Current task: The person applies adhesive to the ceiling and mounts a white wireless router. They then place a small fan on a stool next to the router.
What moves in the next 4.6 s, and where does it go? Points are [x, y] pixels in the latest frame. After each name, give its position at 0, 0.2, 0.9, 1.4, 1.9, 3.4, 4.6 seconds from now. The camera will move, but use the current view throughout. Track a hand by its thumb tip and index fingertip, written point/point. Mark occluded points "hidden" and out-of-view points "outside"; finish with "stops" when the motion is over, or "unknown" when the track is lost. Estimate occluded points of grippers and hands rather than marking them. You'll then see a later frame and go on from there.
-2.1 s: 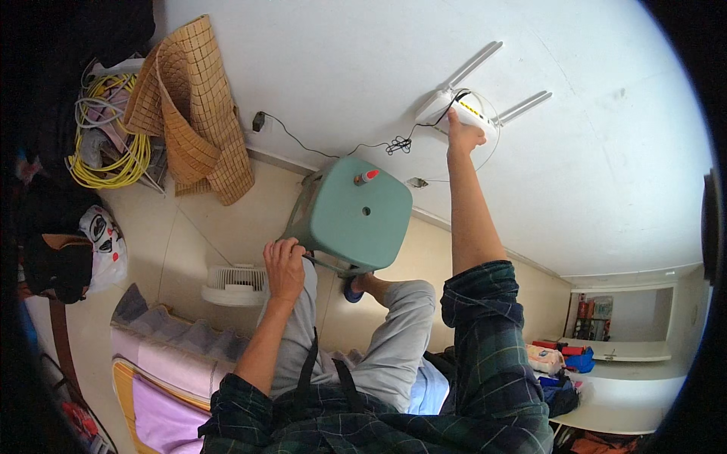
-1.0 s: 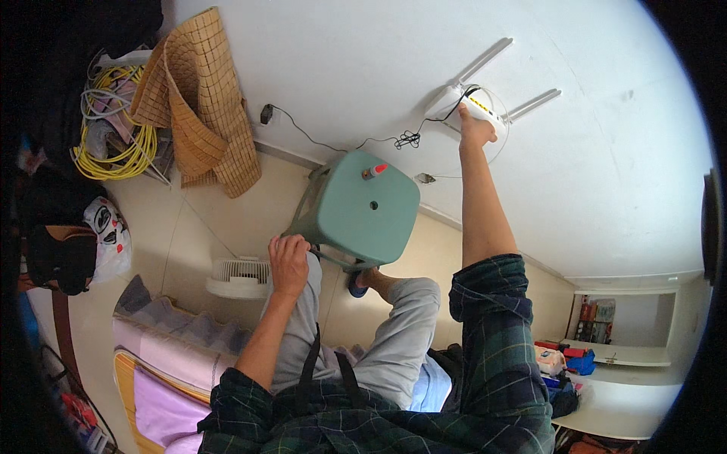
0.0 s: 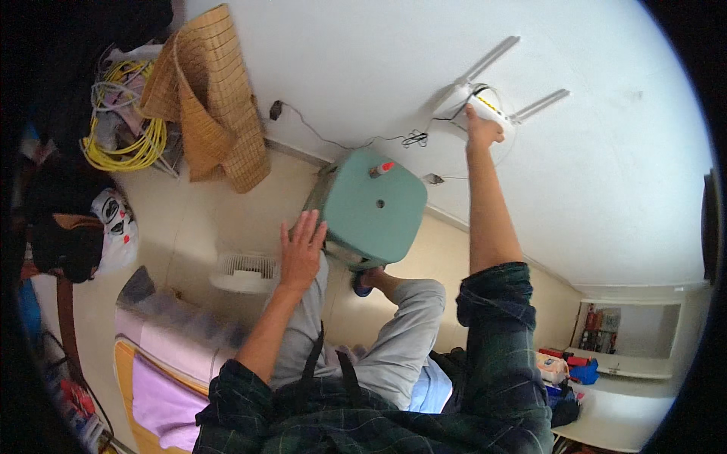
left hand: [315, 243]/[323, 225] [344, 236]/[361, 215] [424, 214]/[454, 194] [429, 217]/[453, 198] [437, 223]/[467, 209] [507, 178]/[532, 161] [384, 147]/[399, 114]
right hand: [463, 104]/[498, 131] [468, 103]/[493, 130] [463, 99]/[483, 124] [464, 99]/[480, 124] [464, 101]/[483, 127] stops

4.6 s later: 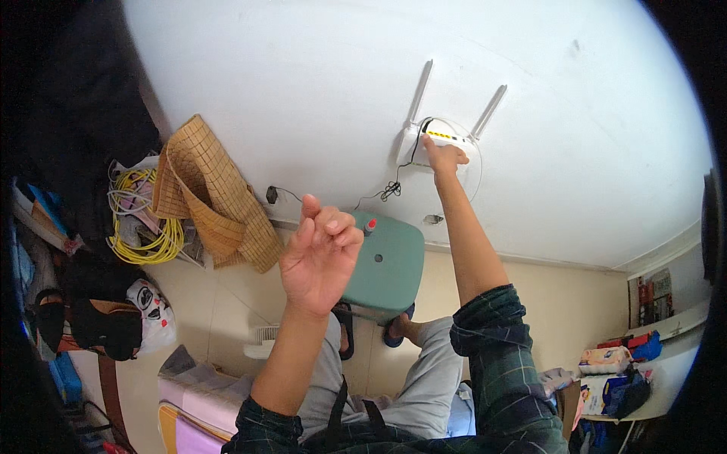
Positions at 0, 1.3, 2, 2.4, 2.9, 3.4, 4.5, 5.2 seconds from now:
left hand: [306, 222]/[310, 193] [369, 199]/[371, 170] [432, 165]/[422, 151] [437, 156]/[420, 152] [428, 149]/[409, 150] [427, 148]/[411, 149] [421, 151]/[412, 153] [418, 152]/[409, 157]
right hand: [422, 135]/[460, 154] [424, 143]/[459, 155] [434, 158]/[454, 155] [420, 253]/[422, 246] [417, 243]/[414, 238] [434, 197]/[432, 184] [434, 178]/[425, 166] [432, 176]/[424, 167]

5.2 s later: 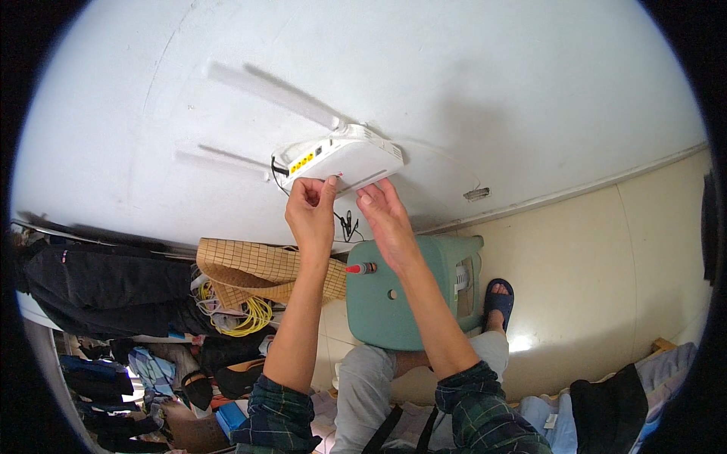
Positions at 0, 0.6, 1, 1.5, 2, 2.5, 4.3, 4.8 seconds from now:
white wireless router: [342, 163] [342, 167] [338, 168] [338, 183] [337, 216] [358, 218] [361, 225] [356, 228]
left hand: [330, 179]/[325, 192] [337, 178]/[327, 194] [301, 211]/[282, 207] [287, 209]/[279, 193] [291, 239]/[272, 217] [306, 250]/[274, 220] [301, 262]/[284, 237] [298, 283]/[279, 239]
right hand: [366, 198]/[374, 172] [366, 187]/[373, 168] [369, 184]/[372, 168] [374, 194]/[378, 171] [359, 228]/[363, 176] [420, 217]/[407, 210] [418, 224]/[400, 216] [412, 226]/[393, 218]

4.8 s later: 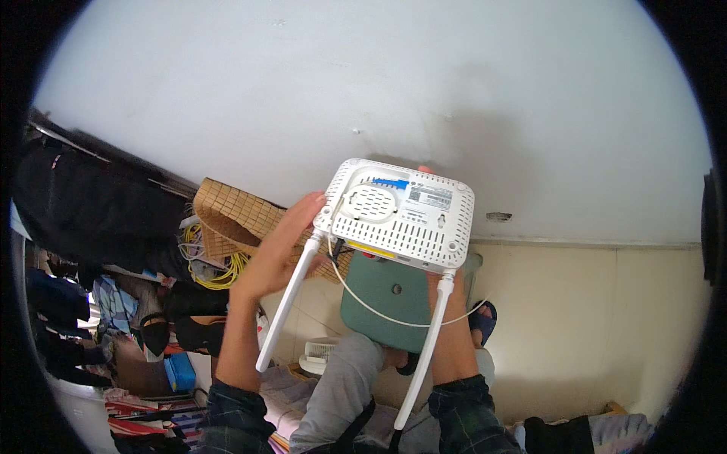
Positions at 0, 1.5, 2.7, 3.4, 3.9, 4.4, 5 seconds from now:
white wireless router: [396, 213] [406, 204] [397, 207] [393, 213] [401, 201] [400, 175] [397, 157]
left hand: [323, 255]/[319, 202] [331, 159]/[351, 154] [403, 154]/[409, 127] [438, 207]/[445, 177] [323, 216]/[324, 165] [346, 191]/[334, 167] [359, 174]/[334, 144]
right hand: [443, 228]/[426, 214] [446, 216]/[427, 205] [437, 205]/[411, 182] [422, 212]/[401, 193] [445, 207]/[416, 186] [423, 194]/[422, 173] [427, 174]/[425, 163]

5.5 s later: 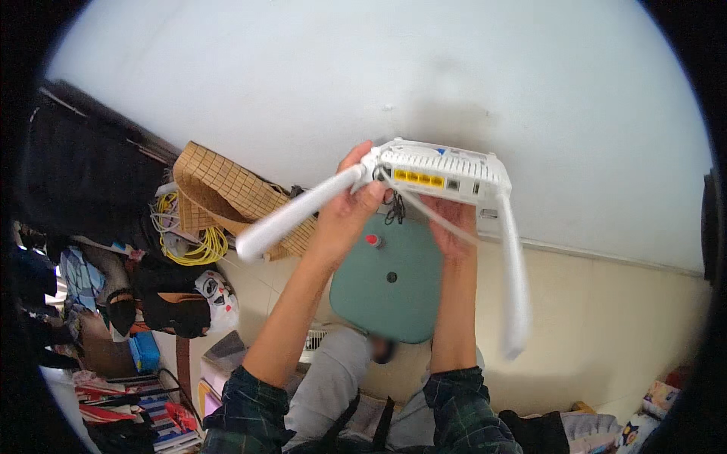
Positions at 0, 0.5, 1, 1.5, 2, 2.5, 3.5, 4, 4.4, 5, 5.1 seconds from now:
white wireless router: [437, 174] [437, 191] [435, 183] [432, 178] [419, 182] [417, 177] [424, 244] [432, 250] [433, 253] [417, 256] [417, 256]
gray glue bottle: [378, 243] hidden hidden hidden hidden hidden [487, 359] [475, 364] [471, 358] [456, 325] [451, 316]
red glue cap: [371, 239] hidden hidden hidden hidden hidden [506, 359] [495, 365] [488, 358] [458, 302] [443, 289]
left hand: [382, 183]/[368, 148] [387, 216]/[368, 162] [383, 204]/[361, 160] [390, 204]/[364, 162] [392, 199]/[363, 159] [387, 204]/[362, 164] [405, 265]/[392, 234] [404, 278]/[396, 248] [388, 279]/[387, 246] [393, 258]/[401, 246] [414, 265]/[425, 251]
right hand: [471, 190]/[451, 162] [479, 220]/[460, 185] [477, 215]/[461, 184] [475, 220]/[459, 191] [420, 254]/[422, 238] [385, 259]/[398, 235] [484, 358]/[493, 350] [472, 362]/[484, 351] [468, 358]/[479, 345] [451, 334]/[466, 313] [452, 326]/[462, 304]

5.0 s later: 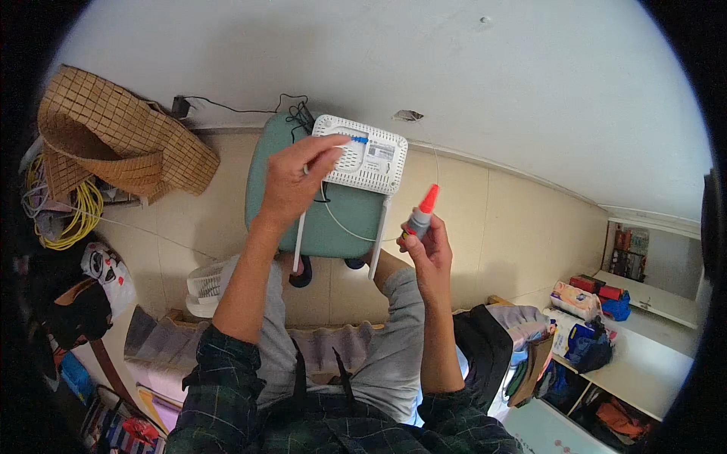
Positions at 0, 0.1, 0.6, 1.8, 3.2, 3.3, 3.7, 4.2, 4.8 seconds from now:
gray glue bottle: [417, 226] [414, 217] [433, 191] [430, 169] [422, 157] [433, 147] [526, 92] [516, 70] [519, 70]
red glue cap: [429, 199] [415, 186] [409, 170] [403, 151] [375, 127] [368, 116] [331, 94] [307, 86] [297, 83]
left hand: [339, 155]/[346, 140] [379, 158]/[389, 142] [407, 171]/[406, 159] [398, 150]/[395, 139] [372, 113]/[350, 127] [361, 102]/[339, 124] [313, 79]/[311, 106] [290, 74]/[291, 99] [277, 70]/[280, 99]
right hand: [410, 237]/[417, 213] [413, 228]/[413, 203] [452, 186]/[432, 179] [451, 158]/[426, 167] [447, 148]/[421, 152] [458, 144]/[431, 142] [534, 92]/[529, 95] [526, 66]/[521, 75] [517, 62]/[522, 74]

